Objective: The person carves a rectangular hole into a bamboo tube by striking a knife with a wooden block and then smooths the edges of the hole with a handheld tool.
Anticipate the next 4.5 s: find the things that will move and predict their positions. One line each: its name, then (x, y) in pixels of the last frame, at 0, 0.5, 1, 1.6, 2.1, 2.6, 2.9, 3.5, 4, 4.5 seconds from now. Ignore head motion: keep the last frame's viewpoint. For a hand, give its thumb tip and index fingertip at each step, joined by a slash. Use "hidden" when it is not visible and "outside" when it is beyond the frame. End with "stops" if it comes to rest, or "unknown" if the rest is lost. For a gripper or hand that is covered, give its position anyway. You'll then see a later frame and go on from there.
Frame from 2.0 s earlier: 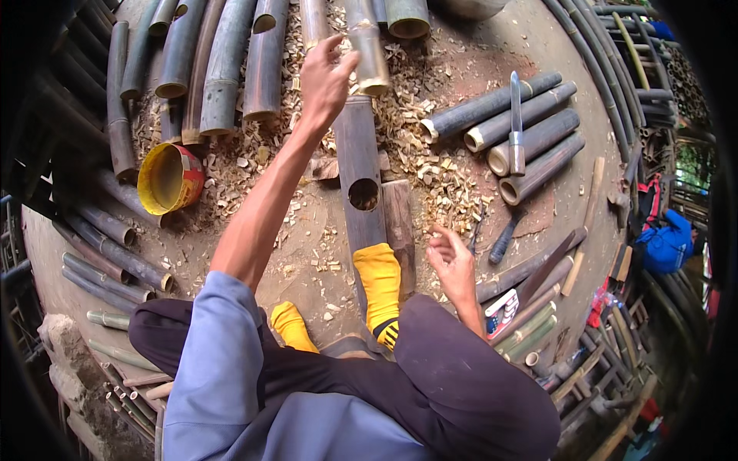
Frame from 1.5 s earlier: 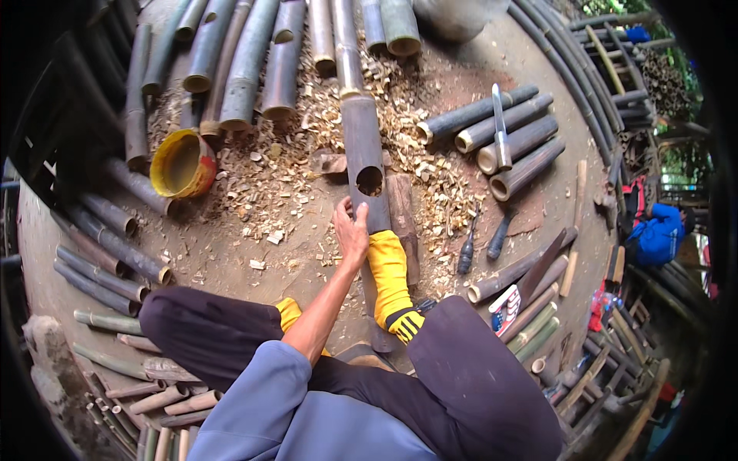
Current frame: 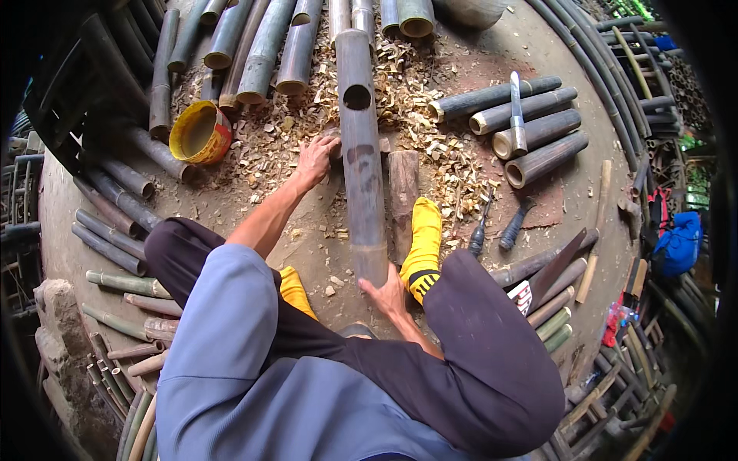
dark bamboo tube with round hole: (363, 161) (365, 155) (362, 135) (362, 128) stops
long tan bamboo pole: (339, 14) (339, 14) (339, 14) outside (311, 0) (207, 64) (118, 96) (176, 169) (261, 175) (195, 135)
long knife with grey handle: (517, 112) (517, 112) (517, 112) (518, 108) (542, 111) (497, 182) (503, 199) (478, 195) (442, 203) (405, 175)
left hand: (323, 160)/(339, 138) (380, 202)/(360, 202) (377, 207)/(361, 200) (332, 49)/(331, 44) (281, 55)/(290, 55) (203, 113)/(178, 120) unknown
right hand: (360, 282)/(383, 264) (403, 321)/(415, 305) (478, 197)/(490, 183) (519, 147)/(530, 136) (526, 154)/(547, 149) (460, 235)/(469, 229) (461, 271)/(470, 263) (445, 286)/(457, 278) (418, 259)/(429, 249) (394, 239)/(411, 222)

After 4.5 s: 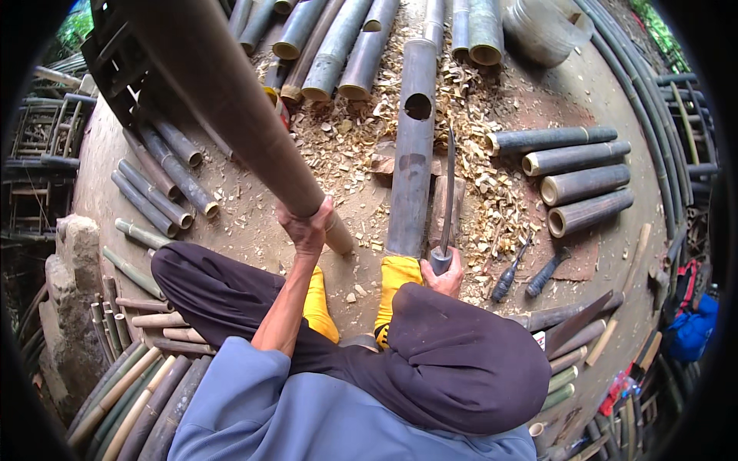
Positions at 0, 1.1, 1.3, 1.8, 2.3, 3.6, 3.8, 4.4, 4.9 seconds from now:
long tan bamboo pole: (248, 121) (262, 178) (289, 114) (388, 99) (376, 108) stops
long knife with grey handle: (447, 202) (456, 172) (420, 159) (418, 163) (398, 174) (423, 175) (429, 171) (433, 170) (449, 177)
brown bamboo pole with tapered end: (314, 46) (314, 46) (314, 46) (314, 46) (302, 43) (314, 31) (317, 29) (312, 34) (321, 46)
left hand: (330, 202)/(304, 189) (356, 200)/(321, 158) (394, 204)/(375, 180) (400, 161)/(386, 150) (294, 96)/(296, 102) (298, 62)/(310, 72) (303, 65)/(310, 75) (288, 71)/(306, 84) (372, 157)/(362, 146)
right hand: (423, 263)/(443, 249) (421, 234)/(439, 216) (397, 246)/(414, 211) (386, 236)/(408, 217) (371, 249)/(392, 232) (397, 248)/(412, 235) (401, 246)/(416, 234) (403, 245)/(420, 233) (413, 248)/(428, 236)

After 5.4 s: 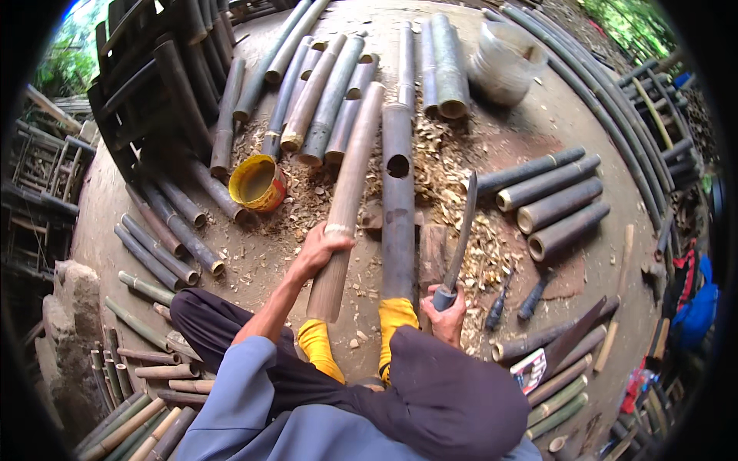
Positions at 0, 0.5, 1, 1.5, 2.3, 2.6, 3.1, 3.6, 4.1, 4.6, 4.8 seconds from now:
long tan bamboo pole: (351, 190) (288, 175) (314, 246) (323, 260) (337, 268) (336, 271) (336, 272) (325, 218) (334, 203) (352, 143) (373, 125)
long knife with grey handle: (462, 240) (455, 229) (421, 196) (433, 197) (452, 199) (441, 220) (461, 239) (476, 269) (469, 294) (460, 275) (460, 264)
left hand: (349, 243)/(341, 230) (367, 217)/(349, 193) (399, 251)/(375, 216) (391, 254)/(365, 221) (397, 262)/(375, 226) (398, 264)/(376, 227) (399, 265)/(374, 229) (397, 243)/(378, 210) (345, 277)/(335, 271) (352, 157)/(341, 153) (355, 133)/(343, 123)
right hand: (423, 298)/(437, 287) (428, 291)/(446, 275) (408, 253)/(418, 234) unknown

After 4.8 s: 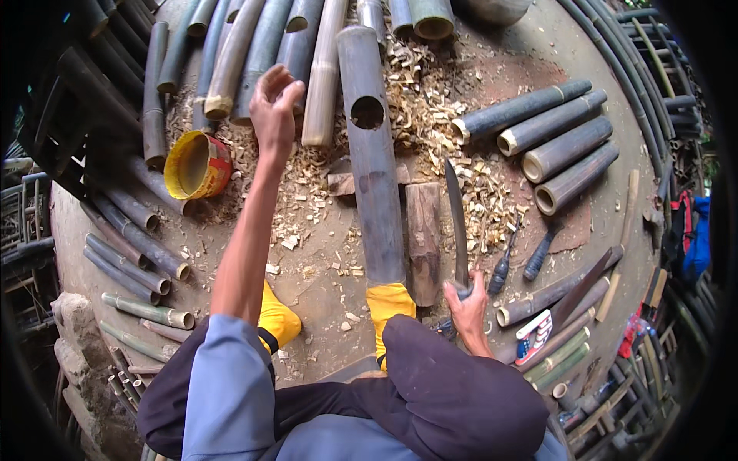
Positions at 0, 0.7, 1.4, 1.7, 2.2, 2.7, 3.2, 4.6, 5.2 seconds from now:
long knife with grey handle: (459, 230) (320, 165) (325, 199) (328, 205) (333, 203) (318, 203) (316, 214) (132, 237) (331, 260)
wooden log mallet: (423, 242) (439, 242) (427, 230) (425, 208) (419, 159) (387, 209) (390, 222) (456, 276) (434, 267)
left hand: (301, 81)/(284, 68) (279, 220)/(278, 210) (289, 210)/(275, 209) (292, 216)/(276, 215) (297, 213)/(279, 211) (300, 212)/(281, 210) (301, 224)/(278, 220) (135, 245)/(126, 228) (276, 266)/(274, 259)
right hand: (446, 285)/(462, 277) (434, 263)/(453, 235) (416, 263)/(453, 202) unknown

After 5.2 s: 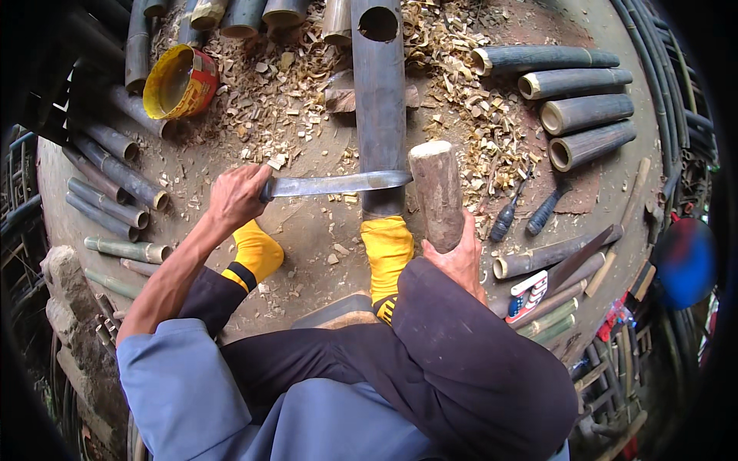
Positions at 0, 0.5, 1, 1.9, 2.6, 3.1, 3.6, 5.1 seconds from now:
long knife with grey handle: (323, 184) (323, 176) (320, 159) (333, 157) (326, 155) (326, 181) (311, 131) (314, 118)
wooden log mallet: (439, 202) (400, 288) (399, 189) (385, 229) (449, 183) (452, 228) (467, 176) (407, 92)
left hand: (261, 190)/(259, 181) (255, 177)/(258, 166) (260, 159)/(262, 149) (268, 149)/(267, 142) (270, 153)/(268, 143) (268, 198)/(260, 185) (247, 159)/(245, 139) (257, 133)/(253, 123)
right hand: (427, 242)/(460, 204) (446, 255)/(431, 235) (431, 207)/(405, 167) (421, 225)/(405, 202) (435, 236)/(469, 195) (439, 253)/(475, 217) (448, 214)/(500, 160) (418, 127)/(423, 52)

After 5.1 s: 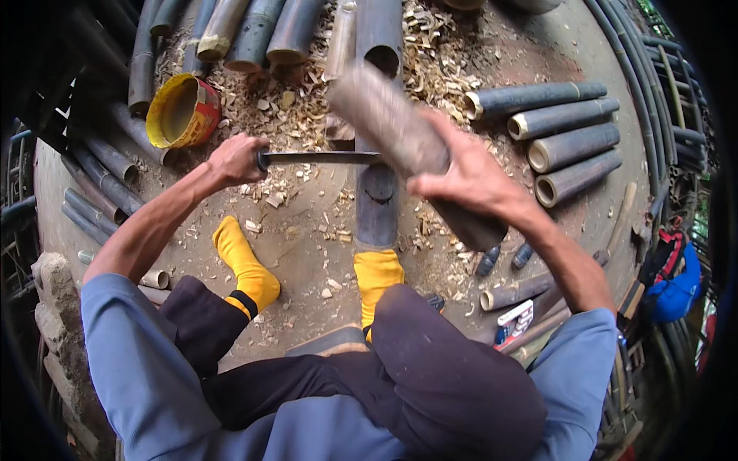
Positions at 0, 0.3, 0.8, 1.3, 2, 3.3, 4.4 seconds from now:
long knife with grey handle: (314, 158) (323, 156) (318, 161) (311, 174) (309, 184) (322, 194) (322, 165)
wooden log mallet: (406, 148) (425, 120) (414, 118) (388, 176) (451, 258) (375, 330) (475, 176)
left hand: (259, 170)/(255, 159) (268, 168)/(270, 157) (265, 173)/(266, 162) (264, 184)/(262, 174) (252, 192)/(247, 186) (260, 185)/(260, 174) (269, 182)/(261, 171)
right hand: (415, 183)/(423, 107) (418, 187)/(439, 116) (413, 186)/(436, 123) (405, 209)/(423, 153) (439, 276)/(460, 257) (406, 283)/(404, 258) (459, 219)/(496, 163)

